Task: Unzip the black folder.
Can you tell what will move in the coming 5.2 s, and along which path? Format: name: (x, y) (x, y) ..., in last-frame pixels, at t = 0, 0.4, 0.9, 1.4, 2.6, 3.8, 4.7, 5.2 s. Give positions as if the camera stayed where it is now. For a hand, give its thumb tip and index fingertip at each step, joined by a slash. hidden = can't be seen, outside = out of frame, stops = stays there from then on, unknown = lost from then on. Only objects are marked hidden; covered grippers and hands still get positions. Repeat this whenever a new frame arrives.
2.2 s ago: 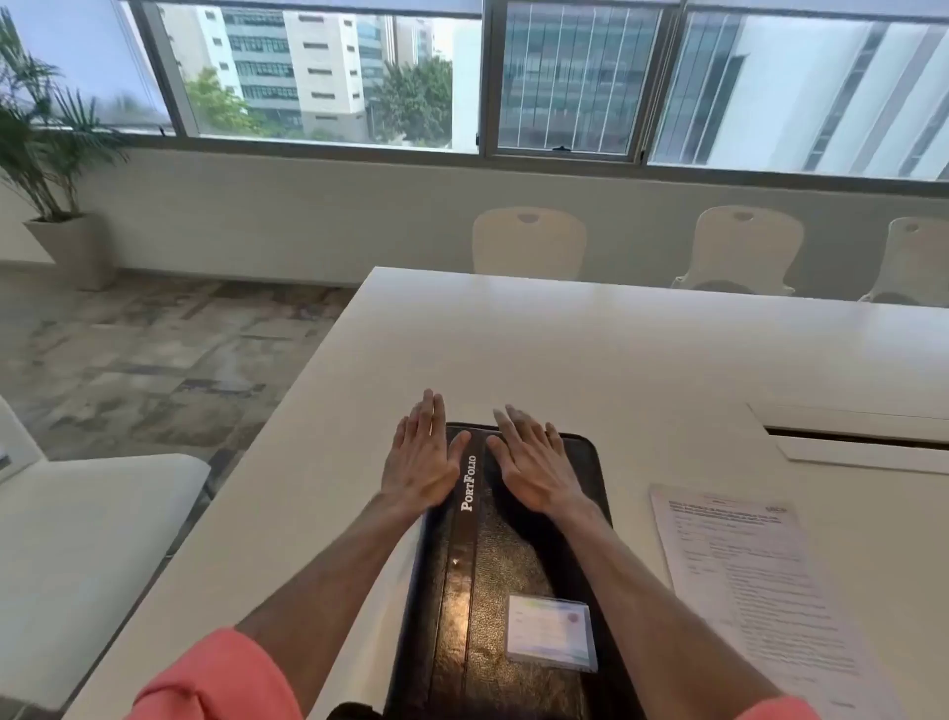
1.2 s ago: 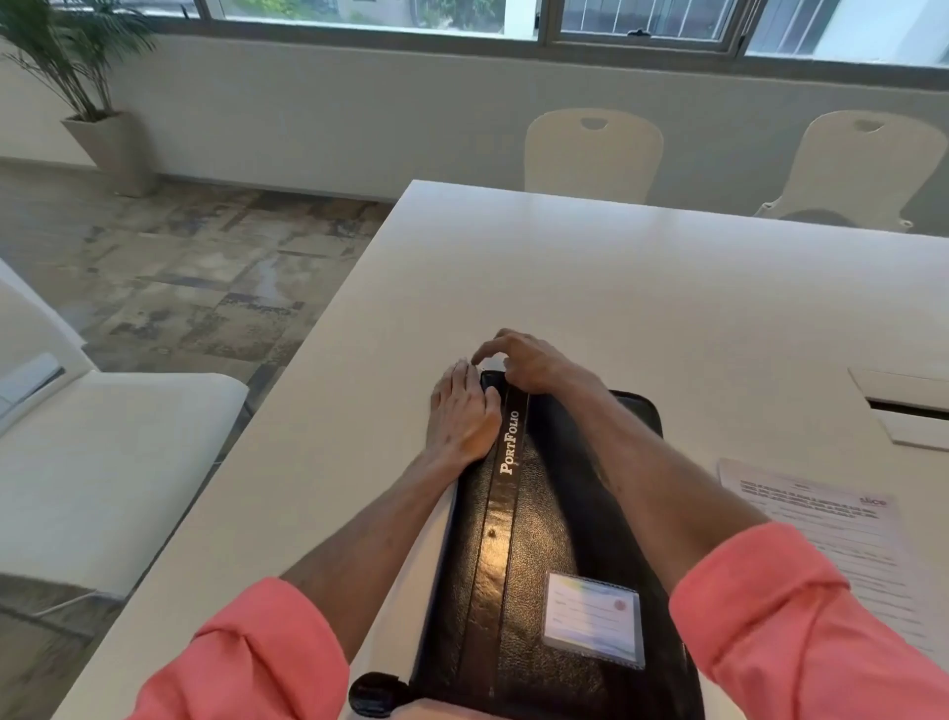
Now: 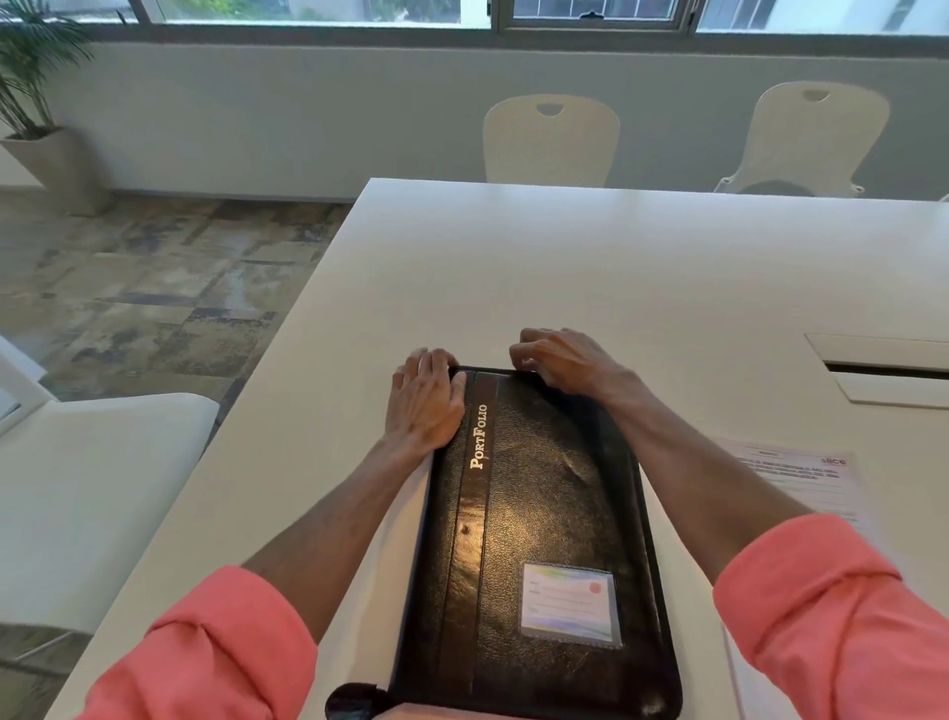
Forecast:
black zippered portfolio folder: (537, 512) (532, 520) (530, 519) (532, 522) (522, 522) (523, 513) (524, 522) (526, 529)
left hand: (460, 373)/(451, 369) (458, 375)/(450, 369) (460, 375)/(451, 363) (626, 460)/(617, 406) (574, 382)/(562, 372) (590, 494)/(585, 441) (584, 504)/(568, 450) (464, 569)/(442, 494)
right hand: (522, 361)/(519, 365) (585, 363)/(582, 368) (629, 377)/(626, 381) (636, 385)/(631, 386) (636, 425)/(632, 425) (651, 526)/(651, 527) (674, 715)/outside outside

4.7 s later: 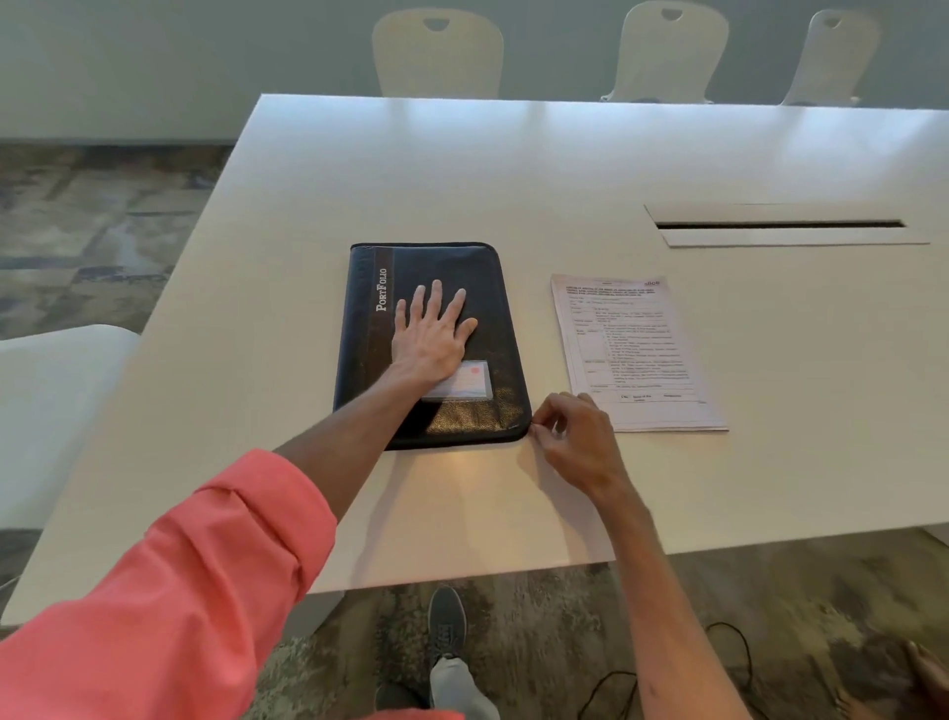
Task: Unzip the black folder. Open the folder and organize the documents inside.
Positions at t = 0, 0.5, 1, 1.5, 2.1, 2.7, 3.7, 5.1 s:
black zippered portfolio folder: (430, 341) (431, 336) (431, 337) (433, 337) (434, 338) (434, 337) (457, 336) (368, 346)
left hand: (471, 318)/(459, 286) (386, 372)/(364, 327) (385, 371)/(360, 328) (385, 373)/(361, 327) (384, 374)/(359, 328) (369, 367)/(352, 327) (423, 361)/(370, 322) (188, 300)/(160, 255)
right hand: (536, 433)/(537, 433) (533, 432)/(534, 433) (433, 453)/(436, 452) (350, 464)/(354, 458) (306, 478)/(314, 465) (405, 418)/(404, 425) (537, 338)/(541, 338) (280, 323)/(291, 283)

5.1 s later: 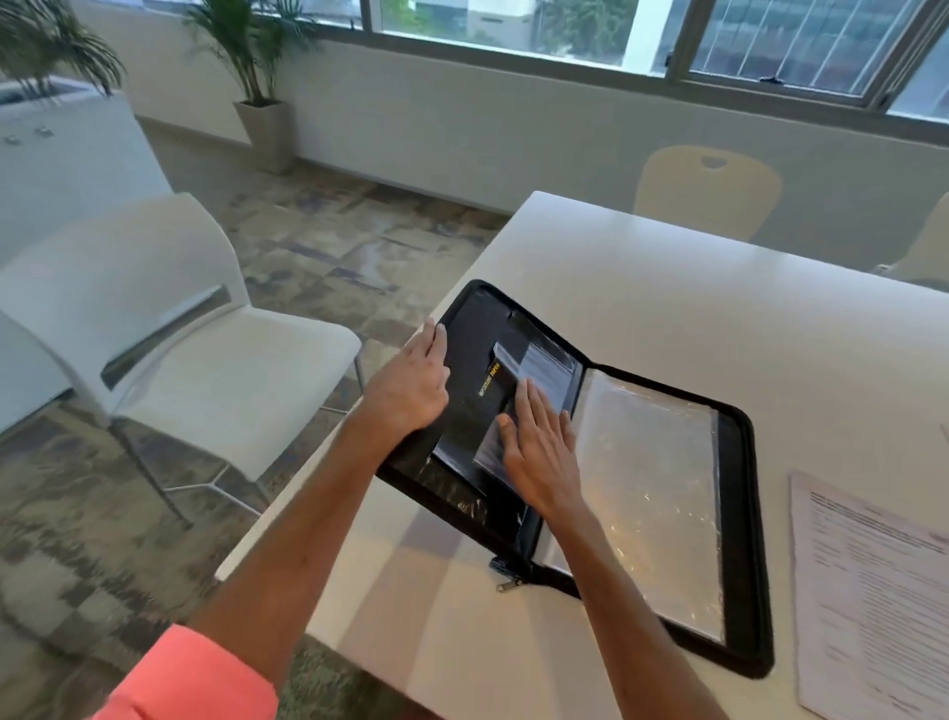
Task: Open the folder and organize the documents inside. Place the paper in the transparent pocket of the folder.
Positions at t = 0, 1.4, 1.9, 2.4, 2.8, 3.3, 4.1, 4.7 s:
stack of printed papers: (882, 609) (882, 609) (882, 609) (882, 620) (888, 629) (913, 623) outside outside
left hand: (445, 366)/(440, 322) (675, 474)/(644, 414) (831, 564)/(799, 497) (839, 577)/(808, 512) (834, 581)/(811, 517) (844, 576)/(823, 512) outside (946, 492)/(947, 483)
right hand: (506, 414)/(525, 379) (699, 496)/(723, 459) (888, 578)/(905, 546) outside outside outside outside outside

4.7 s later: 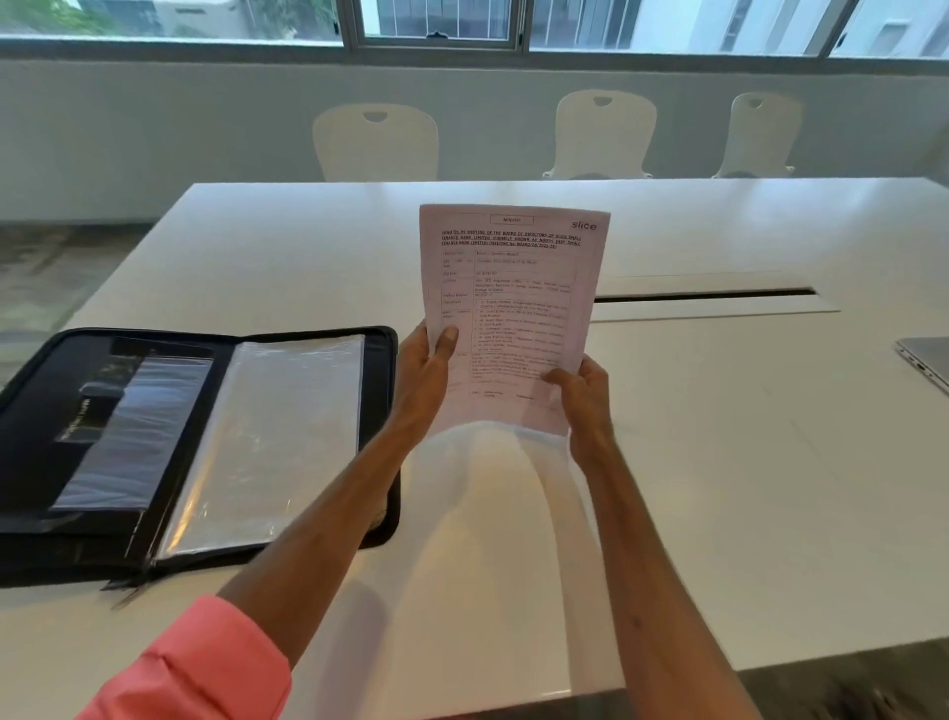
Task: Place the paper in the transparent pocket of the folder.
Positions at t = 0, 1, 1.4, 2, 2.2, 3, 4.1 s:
stack of printed papers: (507, 316) (263, 319) (244, 328) (347, 237) (352, 244) (341, 215) (289, 242)
left hand: (453, 329)/(462, 322) (234, 329)/(245, 316) (216, 330)/(229, 325) (267, 348)/(280, 336) (286, 362)/(295, 340) (280, 366)/(283, 330) (285, 348)/(286, 342)
right hand: (543, 383)/(538, 353) (324, 305)/(326, 311) (305, 316)/(312, 320) (393, 267)/(393, 262) (394, 275)/(392, 269) (387, 248)/(385, 242) (344, 253)/(342, 256)

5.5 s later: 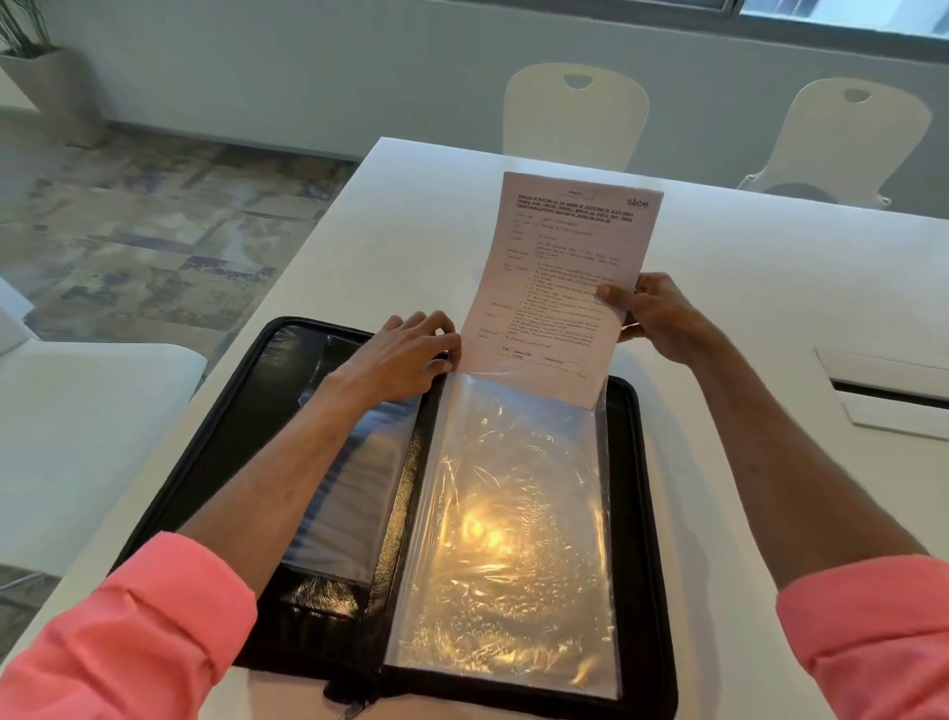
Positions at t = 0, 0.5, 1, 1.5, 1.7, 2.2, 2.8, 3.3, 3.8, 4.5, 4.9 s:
stack of printed papers: (556, 286) (555, 286) (554, 297) (547, 316) (546, 316) (535, 352) (530, 350) (531, 377) (525, 393) (520, 434) (519, 480)
left hand: (450, 360)/(458, 351) (453, 360)/(460, 351) (453, 360)/(455, 354) (496, 376)/(494, 365) (528, 376)/(520, 367) (525, 374)/(519, 365) (593, 373)/(582, 376) (564, 376)/(552, 370) (499, 365)/(504, 360) stops
right hand: (599, 292)/(591, 291) (601, 290)/(593, 290) (598, 302)/(590, 299) (586, 310)/(577, 308) (584, 309)/(575, 302) (571, 346)/(562, 333) (574, 337)/(565, 317) (576, 321)/(568, 318) (584, 333)/(570, 311) (556, 330)/(552, 328) (553, 358)/(551, 361)

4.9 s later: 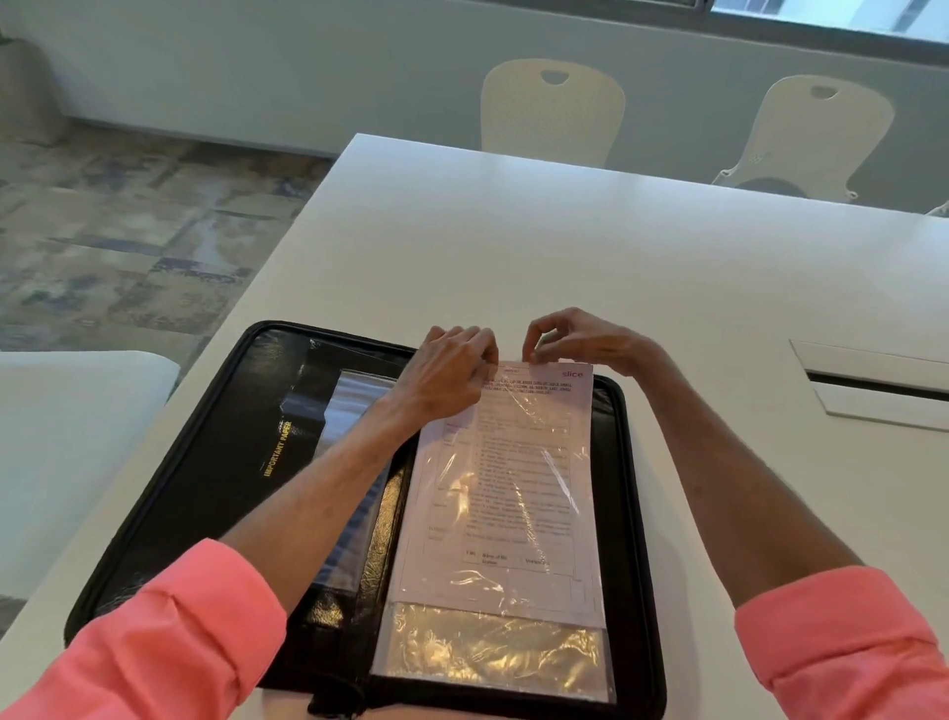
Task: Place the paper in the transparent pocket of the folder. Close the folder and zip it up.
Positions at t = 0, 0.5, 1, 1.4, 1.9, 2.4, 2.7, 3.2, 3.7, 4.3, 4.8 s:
black zippered portfolio folder: (393, 508) (394, 508) (395, 508) (386, 508) (386, 508) (397, 512) (396, 531) (437, 594) (545, 539) (537, 531) (528, 524)
stack of printed papers: (504, 482) (501, 530) (502, 525) (499, 534) (499, 534) (499, 534) (499, 534) (499, 534) (499, 534) hidden hidden
left hand: (488, 364)/(488, 360) (489, 364)/(488, 361) (488, 366)/(487, 361) (462, 371)/(466, 350) (258, 426)/(253, 387) (141, 475)/(151, 449) (86, 467)/(130, 426) (297, 464)/(313, 364) (555, 572)/(549, 481) (518, 609)/(503, 528) (495, 594)/(496, 522)
right hand: (535, 357)/(534, 360) (526, 396)/(530, 399) (528, 385)/(540, 387) (540, 367)/(531, 363) (354, 426)/(358, 387) (253, 480)/(288, 414) (256, 461)/(292, 398) (416, 399)/(373, 423) (631, 474)/(614, 499) (587, 582)/(615, 521) (557, 576)/(582, 515)

